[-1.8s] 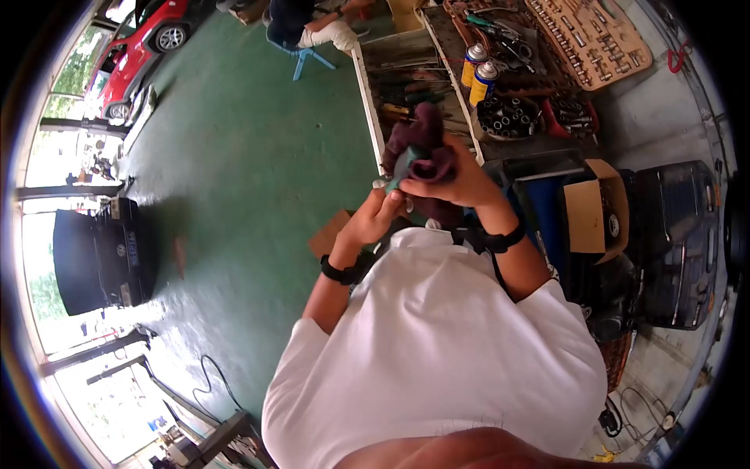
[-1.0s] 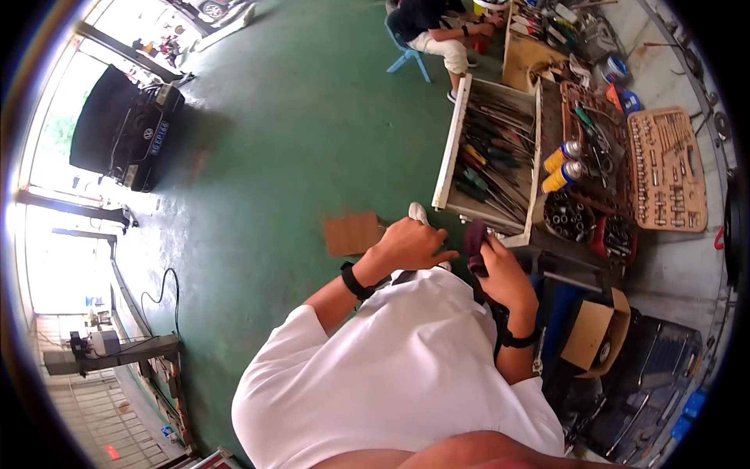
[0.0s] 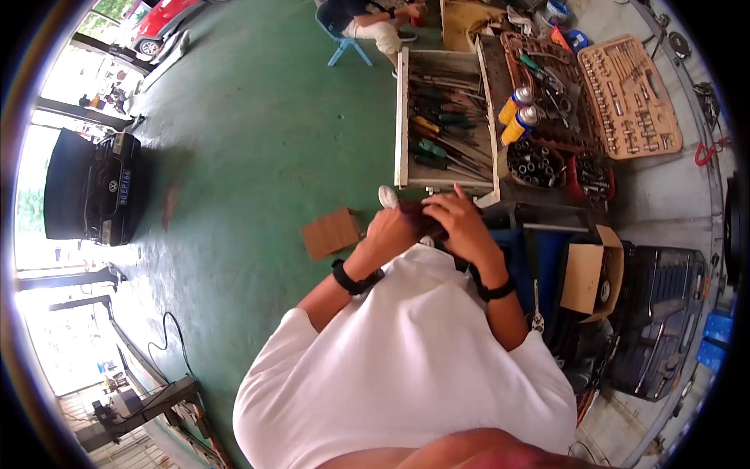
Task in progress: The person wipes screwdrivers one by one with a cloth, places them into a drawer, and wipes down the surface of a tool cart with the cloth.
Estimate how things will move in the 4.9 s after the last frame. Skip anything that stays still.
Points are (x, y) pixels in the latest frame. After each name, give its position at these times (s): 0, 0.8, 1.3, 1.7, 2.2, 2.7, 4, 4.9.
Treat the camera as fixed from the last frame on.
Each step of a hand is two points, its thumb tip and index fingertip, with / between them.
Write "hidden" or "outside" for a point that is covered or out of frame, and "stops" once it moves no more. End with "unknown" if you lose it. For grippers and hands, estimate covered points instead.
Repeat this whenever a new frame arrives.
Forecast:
maroon cloth: (420, 218) (427, 215) (496, 167) (387, 211) (439, 194) (402, 198) (458, 230) (472, 193)
teal and gray handled screwdriver: hidden hidden (397, 174) (404, 189) (413, 209) hidden hidden (439, 207)
left hand: (432, 228)/(424, 217) (424, 227)/(402, 226) (393, 212)/(378, 214) (385, 224)/(387, 220) (392, 223)/(386, 224) (389, 214)/(382, 216) (414, 214)/(411, 229) (436, 215)/(430, 216)
right hand: (445, 227)/(427, 211) (442, 230)/(434, 215) (488, 172)/(498, 159) (404, 217)/(393, 208) (437, 185)/(428, 169) (419, 210)/(402, 194) (457, 249)/(452, 206) (467, 207)/(468, 180)

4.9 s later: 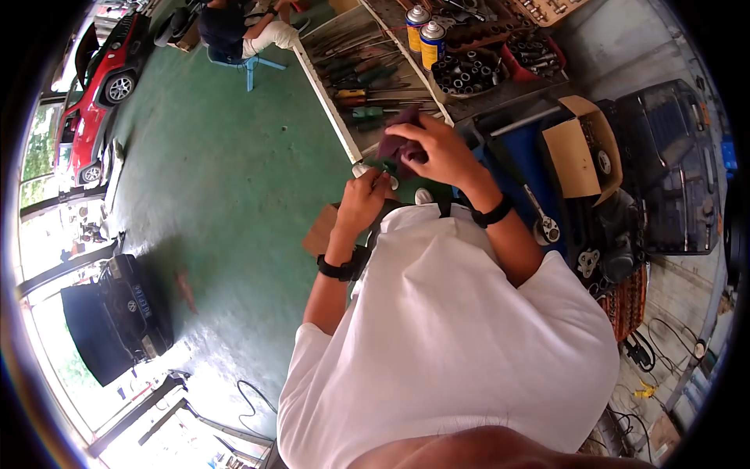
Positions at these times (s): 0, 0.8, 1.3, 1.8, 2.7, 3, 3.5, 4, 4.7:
maroon cloth: (400, 141) (378, 180) (397, 130) (381, 142) (424, 171) (427, 170) (378, 159) (362, 151) (375, 163)
teal and gray handled screwdriver: (386, 168) (382, 159) (379, 154) (354, 171) (400, 145) (396, 147) (355, 136) (370, 114) (370, 127)
left hand: (386, 177)/(383, 180) (377, 185)/(373, 188) (372, 179)/(368, 176) (366, 176)/(364, 173) (376, 178)/(372, 175) (376, 165)/(377, 161) (342, 122)/(345, 113) (376, 120)/(390, 106) (381, 139)/(394, 135)
right hand: (404, 156)/(386, 131) (376, 187)/(364, 171) (400, 149)/(389, 125) (399, 157)/(373, 138) (409, 172)/(402, 129) (402, 159)/(407, 136) (363, 157)/(381, 153) (349, 133)/(366, 144) (379, 147)/(390, 153)

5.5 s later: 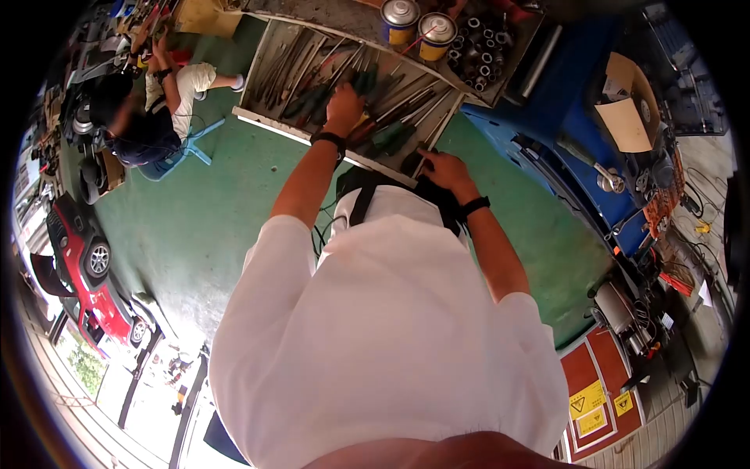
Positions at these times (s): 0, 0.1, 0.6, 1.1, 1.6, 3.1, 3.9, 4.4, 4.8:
maroon cloth: (434, 185) (425, 189) (413, 177) (414, 141) (312, 161) (394, 140) (370, 175) (362, 141) (354, 163)
dark green handled screwdriver: hidden hidden (315, 106) (290, 140) hidden (296, 157) (351, 168) (356, 154) (340, 181)
left hand: (363, 95)/(350, 88) (369, 100)/(353, 92) (330, 118)/(330, 119) (290, 157)/(290, 142) (324, 170)/(319, 157) (304, 168)/(306, 170) (366, 194)/(363, 168) (368, 184)/(368, 155) (348, 203)/(343, 176)
right hand: (426, 165)/(419, 145) (422, 177)/(417, 160) (401, 150)/(421, 141) (408, 150)/(420, 128) (328, 175)/(307, 159) (400, 125)/(403, 116) (369, 148)/(370, 133) (366, 149)/(362, 132) (345, 221)/(334, 170)

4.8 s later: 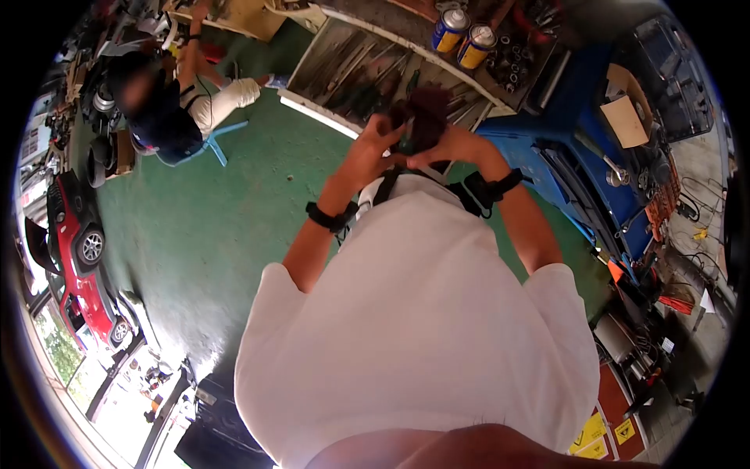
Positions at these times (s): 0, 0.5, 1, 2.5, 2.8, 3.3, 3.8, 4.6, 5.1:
maroon cloth: (424, 115) (416, 114) (433, 132) (473, 119) (472, 132) (435, 150) (456, 163) (511, 197) (514, 234)
dark green handled screwdriver: (405, 135) (374, 103) hidden hidden (446, 154) hidden hidden (396, 92) (410, 80)
left hand: (404, 163)/(407, 133) (396, 139)/(403, 113) (417, 158)/(406, 129) (466, 144)/(453, 125) (460, 166)/(447, 139) (429, 173)/(426, 152) (441, 181)/(426, 166) (387, 118)/(380, 100) (405, 110)/(405, 102)
right hand: (412, 163)/(400, 125) (404, 146)/(398, 115) (450, 140)/(432, 121) (468, 138)/(475, 107) (476, 148)/(477, 120) (458, 169)/(443, 144) (465, 170)/(456, 144) (506, 203)/(512, 179) (510, 234)/(521, 219)

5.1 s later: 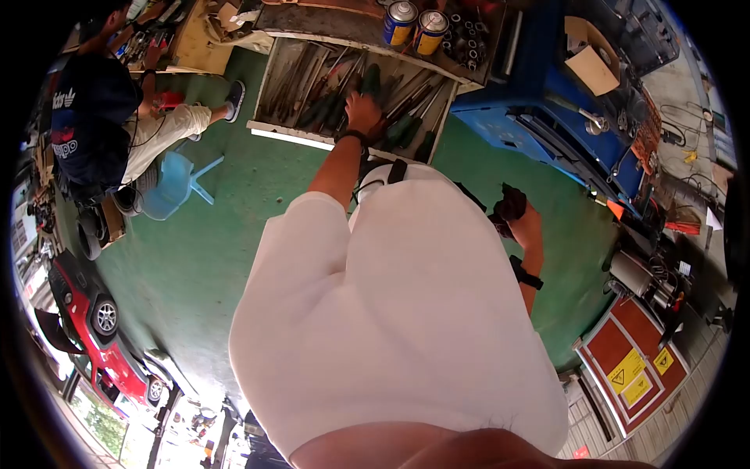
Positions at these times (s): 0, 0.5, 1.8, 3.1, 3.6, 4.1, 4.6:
maroon cloth: (509, 208) (506, 205) (380, 87) (441, 72) (453, 91) (444, 74) (417, 107)
large black-handled screwdriver: hidden hidden hidden (418, 111) (410, 110) (403, 87) (418, 75)
left hand: (374, 110)/(372, 102) (341, 106)/(329, 91) (391, 144)/(385, 108) (454, 145)/(428, 89) (426, 122)/(414, 85) (432, 123)/(407, 77) (371, 121)/(373, 97)
right hand: (505, 208)/(512, 191) (501, 206)/(511, 188) (383, 120)/(381, 60) (426, 85)/(424, 66) (426, 94)/(426, 76) (427, 89)/(432, 70) (384, 142)/(385, 114)

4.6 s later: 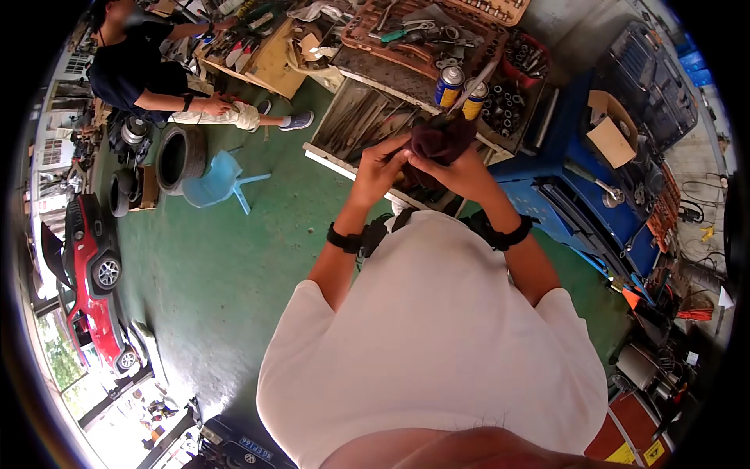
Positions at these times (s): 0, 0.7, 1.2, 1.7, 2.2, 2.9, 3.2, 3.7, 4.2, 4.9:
maroon cloth: (442, 141) (447, 145) (451, 149) (466, 159) (483, 161) (484, 161) (518, 159) (560, 178) (566, 231) (452, 196)
large black-handled screwdriver: (448, 120) (420, 128) (455, 124) (441, 136) (437, 151) (442, 177) (443, 177) (430, 203) (351, 168) (381, 139)
left hand: (407, 152)/(413, 134) (420, 159)/(420, 136) (427, 151)/(430, 128) (440, 156)/(441, 131) (439, 165)/(443, 137) (454, 188)/(454, 159) (452, 193)/(454, 164) (436, 216)/(441, 190) (360, 174)/(348, 171) (380, 146)/(379, 134)
right hand: (412, 162)/(417, 143) (442, 163)/(443, 139) (438, 169)/(439, 142) (459, 174)/(457, 136) (475, 172)/(480, 143) (475, 164)/(483, 130) (521, 158)/(521, 136) (579, 176)/(577, 158) (569, 230)/(580, 218) (457, 206)/(461, 184)

